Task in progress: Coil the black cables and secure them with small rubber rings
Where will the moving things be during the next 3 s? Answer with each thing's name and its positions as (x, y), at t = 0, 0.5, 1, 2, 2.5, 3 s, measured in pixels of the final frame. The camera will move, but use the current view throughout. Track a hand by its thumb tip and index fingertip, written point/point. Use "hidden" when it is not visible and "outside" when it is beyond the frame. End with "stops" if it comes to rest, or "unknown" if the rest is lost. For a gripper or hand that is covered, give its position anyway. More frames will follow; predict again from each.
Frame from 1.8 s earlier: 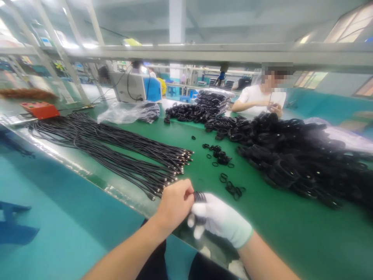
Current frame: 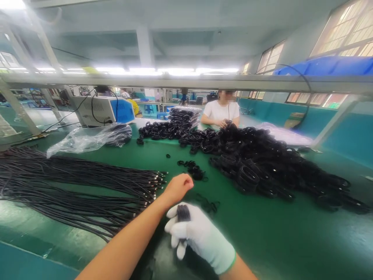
black cable: (184, 219) (193, 212) (185, 224) (181, 223) (182, 225) (173, 223)
left hand: (192, 187)/(191, 190) (178, 216)/(175, 222) unknown
right hand: (175, 228)/(173, 215) (184, 215)/(182, 207) (177, 241)/(175, 218) (173, 244)/(171, 222) (177, 244)/(168, 216) (173, 221)/(165, 216)

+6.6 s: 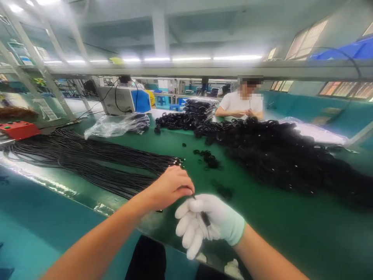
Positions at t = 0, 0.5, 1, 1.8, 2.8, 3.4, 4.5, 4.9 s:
black cable: (199, 208) (215, 170) (212, 219) (218, 193) (212, 197) (204, 220) (194, 233) (208, 192)
left hand: (192, 192)/(194, 196) (185, 173)/(189, 174) (199, 225)/(199, 226) (187, 199)/(184, 207) (185, 199)/(187, 203) (197, 197)/(196, 198) (189, 209)/(189, 208) (179, 187)/(181, 193)
right hand: (193, 203)/(180, 217) (243, 179)/(228, 180) (218, 174)/(209, 173) (223, 172)/(214, 172) (219, 179)/(205, 175) (206, 209)/(190, 213) (193, 221)/(184, 222) (212, 177)/(204, 170)

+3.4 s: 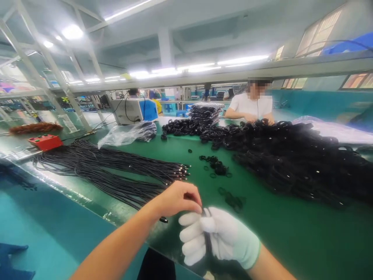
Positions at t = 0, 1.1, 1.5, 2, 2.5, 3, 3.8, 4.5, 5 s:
black cable: (207, 233) (198, 248) (214, 202) (212, 204) (204, 225) (206, 227) (205, 229) (200, 231) (199, 224)
left hand: (201, 208)/(201, 208) (194, 220)/(193, 219) (184, 195)/(186, 201) (195, 216)/(195, 225) (200, 212)/(196, 210) (200, 206)/(198, 207) (194, 222)/(201, 219) (193, 219)/(206, 219) (189, 211)/(204, 212)
right hand: (208, 222)/(193, 225) (195, 234)/(187, 234) (217, 185)/(209, 178) (211, 189)/(204, 181) (200, 216)/(191, 212) (203, 218)/(192, 220) (201, 248)/(201, 273) (216, 206)/(200, 206) (193, 239)/(183, 211)

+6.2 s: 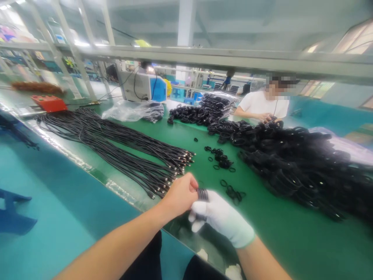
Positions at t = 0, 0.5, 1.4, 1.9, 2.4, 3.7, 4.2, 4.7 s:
black cable: (202, 202) (205, 201) (222, 184) (220, 194) (214, 193) (210, 188) (219, 190) (205, 186)
small black rubber ring: hidden hidden (208, 180) (200, 194) (203, 182) hidden hidden hidden
left hand: (194, 195)/(197, 189) (196, 191)/(204, 184) (209, 178)/(204, 184) (198, 186)/(196, 192) (196, 204)/(204, 186) (196, 187)/(201, 194) (206, 176)/(208, 169) (201, 184)/(200, 182)
right hand: (192, 205)/(189, 205) (198, 201)/(193, 202) (211, 180)/(211, 176) (221, 203)/(208, 192) (204, 200)/(202, 183) (203, 197)/(203, 181) (212, 197)/(205, 175) (201, 191)/(200, 173)

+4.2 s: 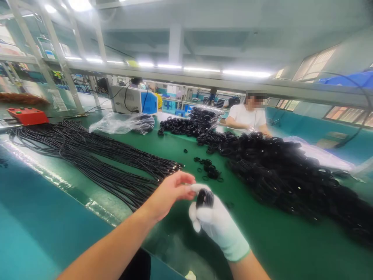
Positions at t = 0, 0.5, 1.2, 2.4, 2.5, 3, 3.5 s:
black cable: (205, 204) (193, 200) (187, 205) (188, 200) (188, 200) (223, 163) hidden
left hand: (192, 190)/(194, 182) (188, 198)/(188, 196) (180, 196)/(192, 193) (186, 194)/(191, 188) (184, 185)/(188, 180) (177, 182)/(178, 179) (176, 189)/(180, 189)
right hand: (197, 211)/(192, 188) (188, 205)/(188, 186) (187, 215)/(181, 194) (189, 205)/(181, 199) (190, 206)/(184, 197) (219, 171)/(221, 162) (216, 154)/(219, 151)

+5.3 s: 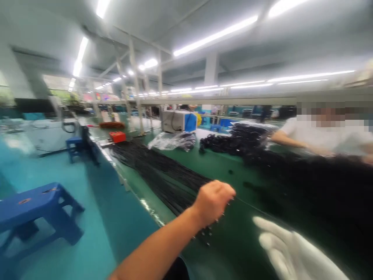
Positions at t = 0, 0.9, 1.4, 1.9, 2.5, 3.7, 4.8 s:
black cable: (254, 207) (276, 243) (312, 225) (337, 274) (306, 265) (286, 261) (297, 264)
left hand: (227, 196)/(233, 198) (268, 228)/(268, 233) (246, 217)/(245, 222) (303, 269)/(297, 271) (251, 221)/(250, 232) (237, 239)/(235, 245) unknown
right hand: (288, 226)/(255, 224) (282, 269)/(250, 268) outside (320, 238)/(291, 226) (324, 239)/(291, 224) (313, 240)/(290, 230) (299, 246)/(275, 230)

